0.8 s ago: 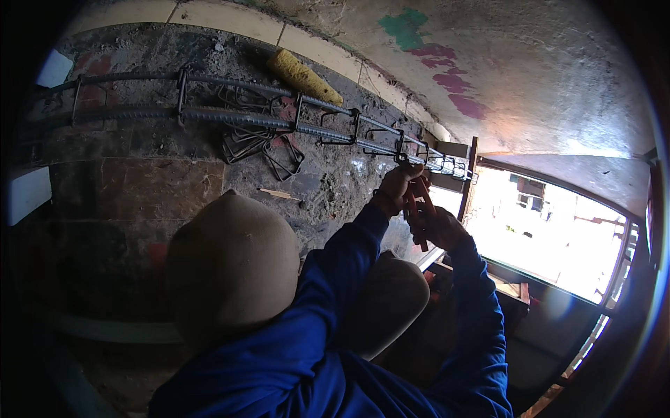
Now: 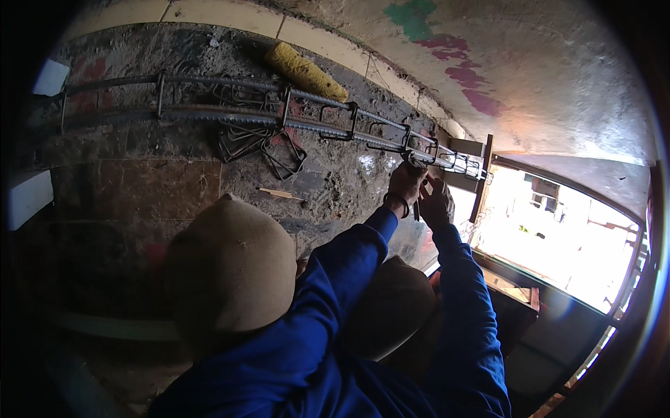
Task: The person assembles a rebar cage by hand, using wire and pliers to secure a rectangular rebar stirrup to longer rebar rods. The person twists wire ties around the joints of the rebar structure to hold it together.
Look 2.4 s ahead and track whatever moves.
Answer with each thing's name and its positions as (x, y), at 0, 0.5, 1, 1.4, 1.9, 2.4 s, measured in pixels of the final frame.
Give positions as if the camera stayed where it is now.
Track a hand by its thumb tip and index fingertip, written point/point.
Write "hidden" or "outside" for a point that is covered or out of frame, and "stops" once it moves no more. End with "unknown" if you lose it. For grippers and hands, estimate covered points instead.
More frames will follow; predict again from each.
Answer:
red-handled pliers: (419, 190) (424, 193) (428, 180) (418, 183) (418, 199) (429, 191)
long rebar cage with stirrups: (286, 109) (286, 110) (283, 106) (263, 106) (285, 109) (291, 101)
right hand: (424, 191)/(423, 179) (420, 211)/(418, 204) (436, 189)/(427, 178) (425, 179)/(421, 174) (414, 217)/(408, 220) (424, 213)/(428, 192)

